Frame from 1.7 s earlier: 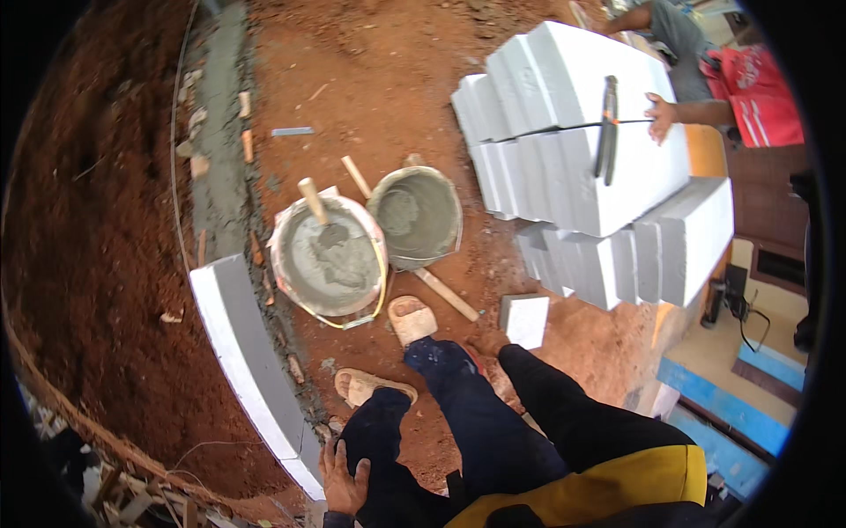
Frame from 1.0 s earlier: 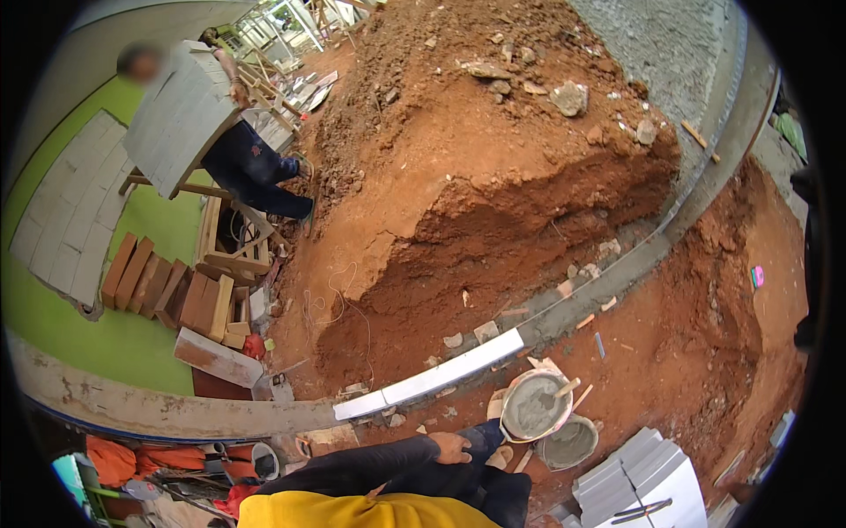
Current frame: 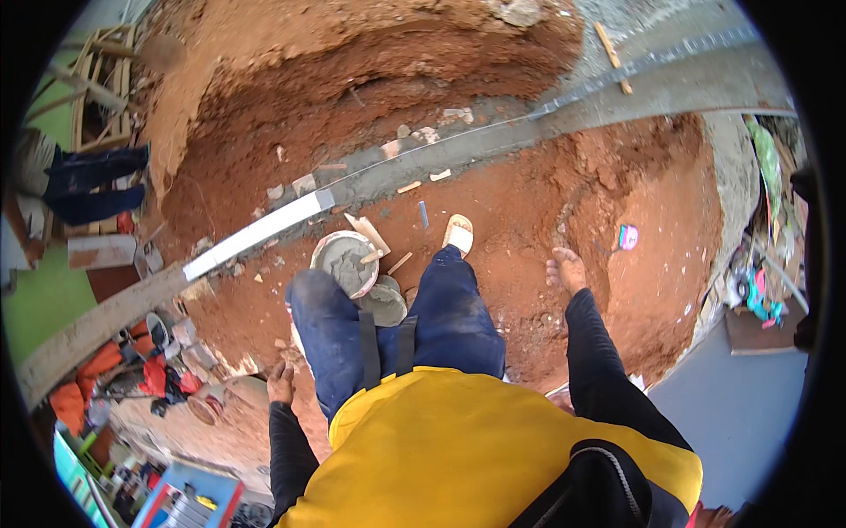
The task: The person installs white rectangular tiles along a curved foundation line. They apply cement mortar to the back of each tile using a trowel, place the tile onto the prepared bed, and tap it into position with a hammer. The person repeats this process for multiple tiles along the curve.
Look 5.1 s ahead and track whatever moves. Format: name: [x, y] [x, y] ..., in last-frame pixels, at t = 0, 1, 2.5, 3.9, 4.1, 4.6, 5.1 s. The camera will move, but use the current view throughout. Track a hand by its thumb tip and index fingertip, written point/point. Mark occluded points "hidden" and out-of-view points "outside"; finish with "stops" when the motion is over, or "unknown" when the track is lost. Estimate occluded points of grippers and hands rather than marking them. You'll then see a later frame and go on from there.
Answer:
steel trowel with wooden handle: [364, 261] [363, 260] [376, 231] [404, 177] [372, 208] [371, 247] [420, 172]
left hand: [290, 368]/[284, 362] [328, 308]/[329, 316] [321, 288]/[321, 281] [321, 291]/[322, 283] [321, 285]/[321, 279] [323, 276]/[323, 269] [314, 295]/[318, 284]
right hand: [552, 250]/[548, 251] [370, 259]/[369, 250] [382, 224]/[393, 225] [413, 174]/[418, 164] [392, 201]/[393, 193] [374, 242]/[386, 235] [431, 173]/[436, 165]

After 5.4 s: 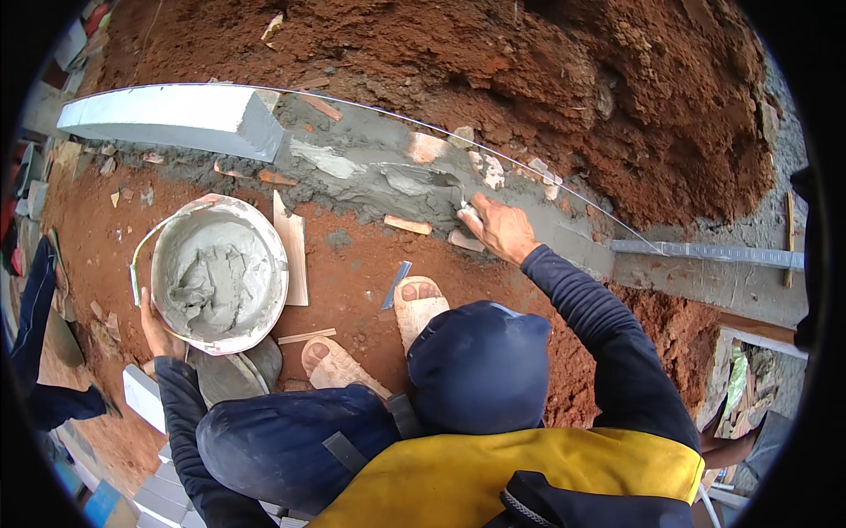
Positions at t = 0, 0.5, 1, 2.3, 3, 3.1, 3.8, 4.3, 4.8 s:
steel trowel with wooden handle: [456, 198] [439, 183] [412, 232] [305, 273] [504, 243] [480, 261] [492, 238] [269, 279] [329, 264]
white mortar bucket with yellow handle: [219, 275] [222, 276] [222, 275] [234, 264] [213, 277] [213, 278] [227, 269] stops
left hand: [144, 290]/[164, 277] [148, 291]/[165, 278] [150, 292]/[164, 279] [151, 283]/[169, 258] [138, 294]/[163, 284] [141, 293]/[166, 283] [149, 289]/[163, 269] [155, 273]/[178, 252] [137, 288]/[163, 262]
right hand: [465, 217]/[480, 211] [452, 193]/[466, 191] [423, 231]/[418, 260] [323, 267]/[351, 272] [508, 254]/[510, 263] [490, 265]/[481, 282] [511, 260]/[517, 262] [278, 291]/[291, 272] [349, 271]/[365, 274]

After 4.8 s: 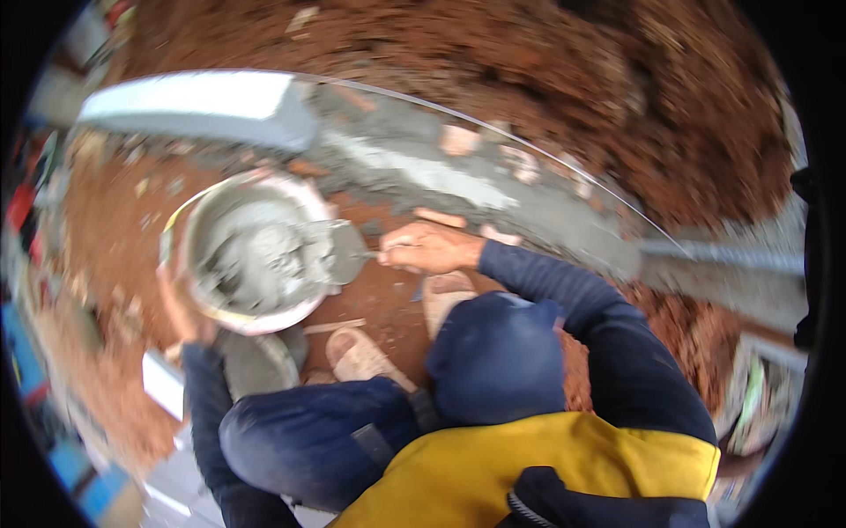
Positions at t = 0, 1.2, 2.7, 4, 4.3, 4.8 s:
steel trowel with wooden handle: [362, 253] [546, 266] [305, 274] [599, 272] [562, 277] [586, 286]
white mortar bucket with yellow handle: [259, 252] [232, 262] [269, 243] [229, 261] [228, 261] [237, 263]
left hand: [163, 272]/[191, 247] [156, 279]/[184, 272] [170, 256]/[206, 226] [147, 285]/[176, 276] stops
right hand: [382, 261]/[397, 264] [553, 275]/[553, 279] [314, 275]/[336, 273] [589, 295]/[596, 296] [569, 281]/[553, 295] [589, 297]/[581, 311]

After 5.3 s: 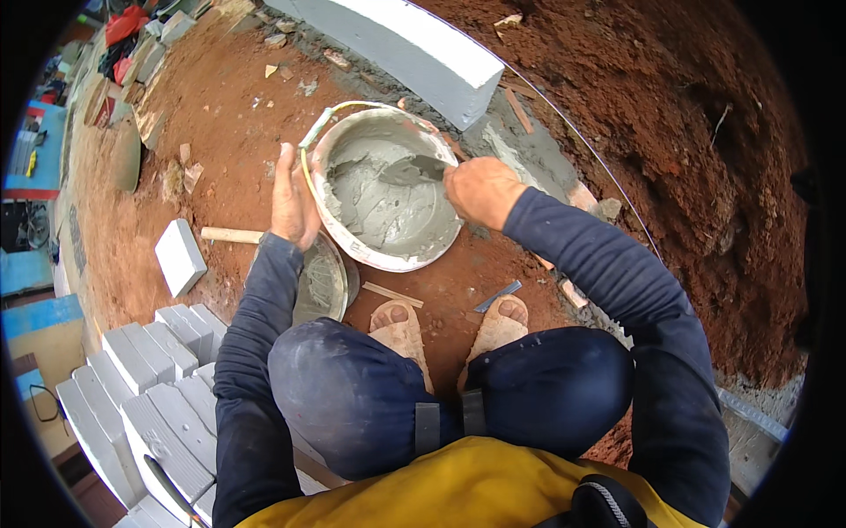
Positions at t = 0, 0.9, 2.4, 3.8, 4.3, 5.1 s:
steel trowel with wooden handle: [436, 170] [538, 221] [433, 145] [406, 136] [422, 209] [413, 223]
white mortar bucket with yellow handle: [385, 189] [347, 187] stops
left hand: [280, 148]/[331, 145] [238, 138]/[240, 133] [212, 214]/[198, 153] [207, 229]/[187, 169] [251, 246]/[214, 183] [348, 343]/[313, 307]
right hand: [447, 197]/[460, 187] [546, 228]/[536, 255] [405, 131]/[402, 141] [377, 115]/[380, 132] [429, 223]/[429, 231] [502, 220]/[502, 201]

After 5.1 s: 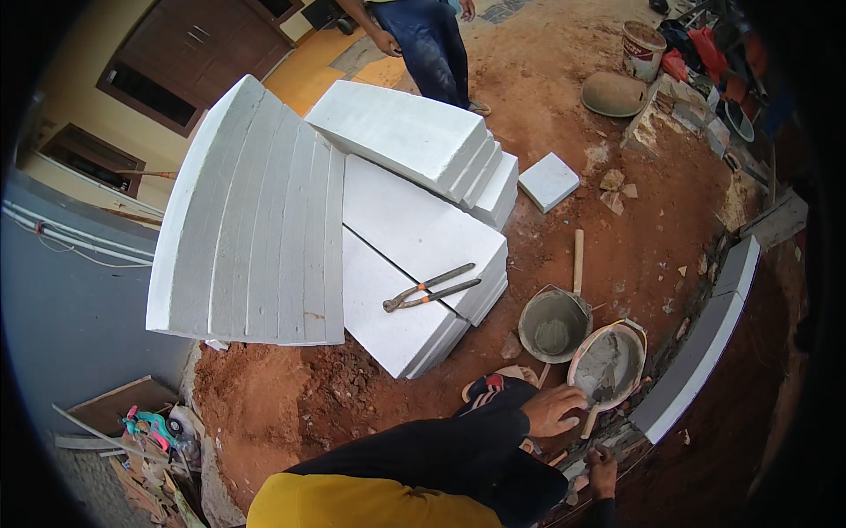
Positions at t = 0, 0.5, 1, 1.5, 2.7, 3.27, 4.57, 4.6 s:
white rectangular block: [198, 211] [216, 210] [228, 216] [226, 217] [199, 221] [199, 221] hidden hidden
white rectangular block: [397, 131] [397, 131] [397, 131] [397, 131] [400, 134] [403, 150] [527, 515] [526, 517]
left hand: [574, 422]/[583, 405] [160, 283]/[173, 290] [218, 325]/[219, 314] [208, 323]/[219, 315] [417, 165]/[424, 187] [412, 198]/[424, 212] [565, 440]/[605, 462] [571, 446]/[604, 469]
right hand: [592, 451]/[597, 447] [488, 353]/[514, 321] [227, 255]/[287, 260] [219, 268]/[285, 268] [482, 127]/[500, 131] [487, 164]/[501, 178] outside outside

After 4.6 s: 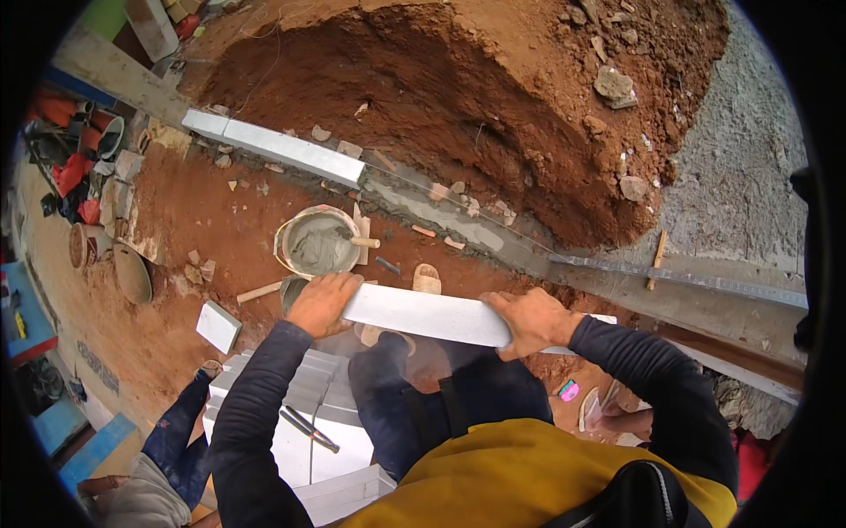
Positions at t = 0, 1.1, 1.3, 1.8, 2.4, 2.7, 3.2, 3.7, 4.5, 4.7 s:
white rectangular block: [426, 315] [425, 221] [425, 218] [419, 215] [416, 212] [424, 205] [437, 220] [443, 219] [441, 216] [433, 208]
left hand: [346, 323]/[357, 277] [382, 190]/[400, 166] [380, 189]/[397, 166] [375, 189]/[393, 166] [375, 190]/[392, 169] [370, 193]/[393, 170] [359, 194]/[377, 174] [361, 194]/[367, 174] [352, 196]/[361, 174] [347, 190]/[351, 171]
right hand: [506, 350]/[489, 298] [479, 232]/[481, 200] [475, 232]/[476, 201] [467, 231]/[468, 201] [466, 231]/[467, 201] [462, 233]/[465, 204] [530, 259]/[527, 254] [511, 248]/[503, 237] [515, 245]/[506, 236] [519, 246]/[510, 236]

